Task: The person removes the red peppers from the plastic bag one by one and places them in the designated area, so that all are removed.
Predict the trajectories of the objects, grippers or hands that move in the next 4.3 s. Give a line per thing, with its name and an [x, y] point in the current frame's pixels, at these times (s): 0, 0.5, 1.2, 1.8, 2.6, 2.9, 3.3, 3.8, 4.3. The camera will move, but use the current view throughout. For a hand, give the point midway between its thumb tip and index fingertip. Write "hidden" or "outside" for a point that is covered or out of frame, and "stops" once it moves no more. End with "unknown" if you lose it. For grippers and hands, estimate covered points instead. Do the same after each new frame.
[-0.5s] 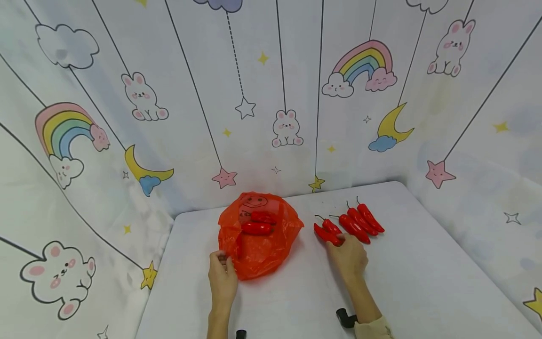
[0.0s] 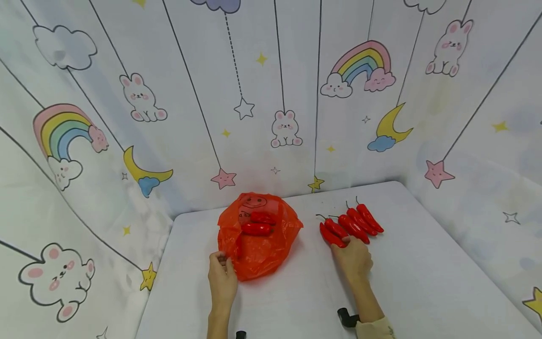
right hand: [342, 244] [344, 243] [334, 226] [307, 218] [277, 213] [270, 215] [264, 220] [264, 228] [265, 231]

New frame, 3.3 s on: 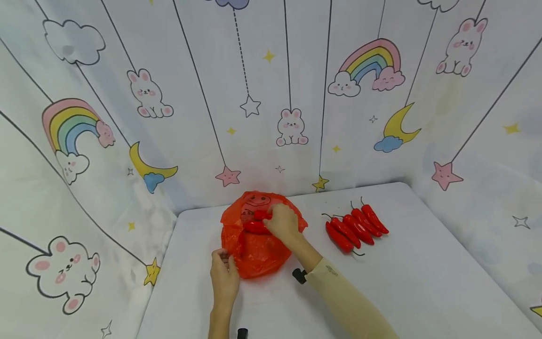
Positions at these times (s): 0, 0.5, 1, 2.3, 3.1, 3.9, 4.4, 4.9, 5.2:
red chili pepper: [257, 227] [254, 226] [255, 226] [256, 218] [258, 213] [262, 208] [264, 208] [272, 202] [278, 201]
right hand: [268, 218] [267, 227] [269, 230] [269, 225] [268, 218] [268, 213] [268, 214] [278, 211] [285, 212]

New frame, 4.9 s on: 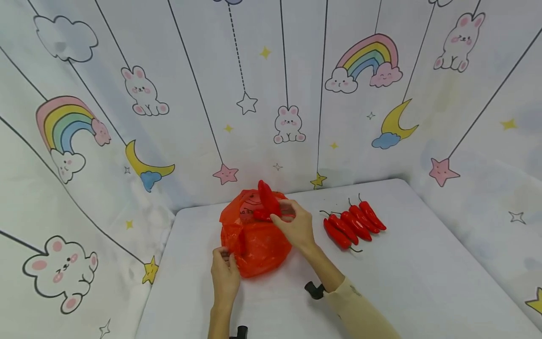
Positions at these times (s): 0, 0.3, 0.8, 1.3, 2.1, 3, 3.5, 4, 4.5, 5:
red chili pepper: [269, 200] [275, 199] [289, 199] [297, 199] [315, 202] [321, 218] [324, 228] [327, 231] [331, 231] [333, 232]
right hand: [276, 209] [283, 210] [295, 210] [303, 211] [321, 214] [329, 230] [332, 238] [334, 240] [340, 242] [344, 242]

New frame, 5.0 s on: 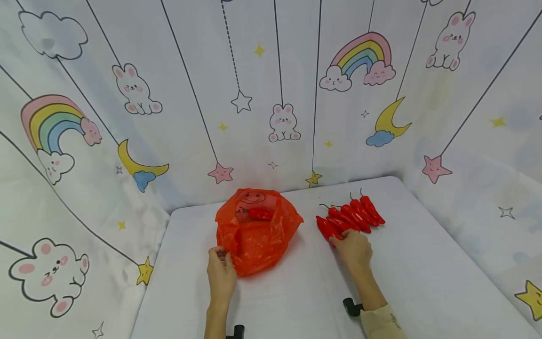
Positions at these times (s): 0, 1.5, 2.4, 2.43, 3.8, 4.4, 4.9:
right hand: [339, 239] [311, 207] [284, 201] [283, 201] [265, 213] [262, 216] [266, 219]

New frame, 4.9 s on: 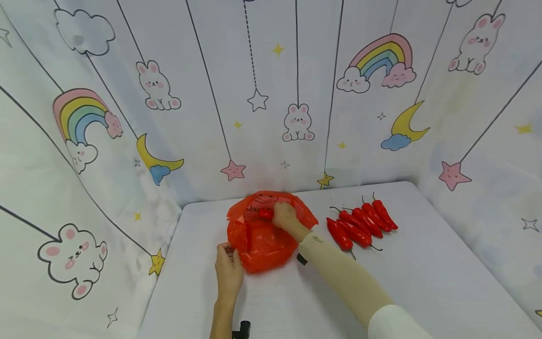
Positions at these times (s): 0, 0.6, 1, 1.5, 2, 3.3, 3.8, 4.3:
red chili pepper: [267, 214] [266, 213] [266, 212] [266, 211] [265, 209] [268, 201] [272, 195] [282, 193]
right hand: [276, 218] [277, 217] [275, 215] [273, 214] [271, 211] [272, 204] [275, 202] [285, 200]

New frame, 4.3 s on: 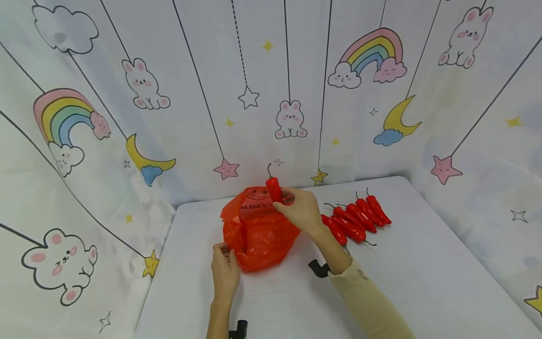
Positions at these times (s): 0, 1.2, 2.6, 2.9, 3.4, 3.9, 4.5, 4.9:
red chili pepper: [275, 191] [310, 198] [326, 226] stops
right hand: [279, 198] [312, 205] [330, 231] [332, 232] [334, 232] [338, 229] [336, 230] [331, 220]

